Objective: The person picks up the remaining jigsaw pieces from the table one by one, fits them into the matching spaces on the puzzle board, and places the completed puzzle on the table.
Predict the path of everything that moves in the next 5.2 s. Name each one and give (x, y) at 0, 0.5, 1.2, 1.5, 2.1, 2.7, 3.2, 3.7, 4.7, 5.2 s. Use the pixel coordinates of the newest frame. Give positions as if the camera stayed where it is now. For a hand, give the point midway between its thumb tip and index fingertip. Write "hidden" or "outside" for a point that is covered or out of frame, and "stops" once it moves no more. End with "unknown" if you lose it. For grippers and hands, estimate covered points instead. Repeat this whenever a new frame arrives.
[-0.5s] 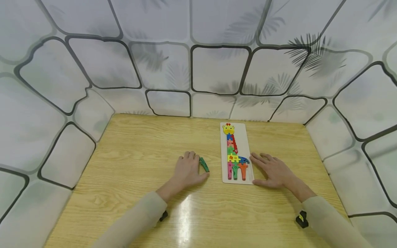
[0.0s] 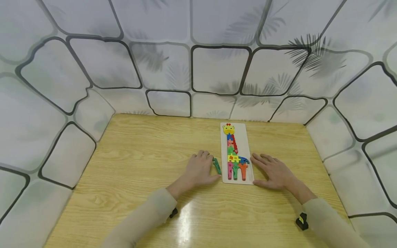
dark green wooden puzzle piece: (217, 166) (227, 167) (235, 167) (238, 168) (243, 169) (246, 170) (247, 170) stops
left hand: (215, 167) (227, 167) (235, 167) (238, 168) (242, 168) (246, 169) (247, 169) stops

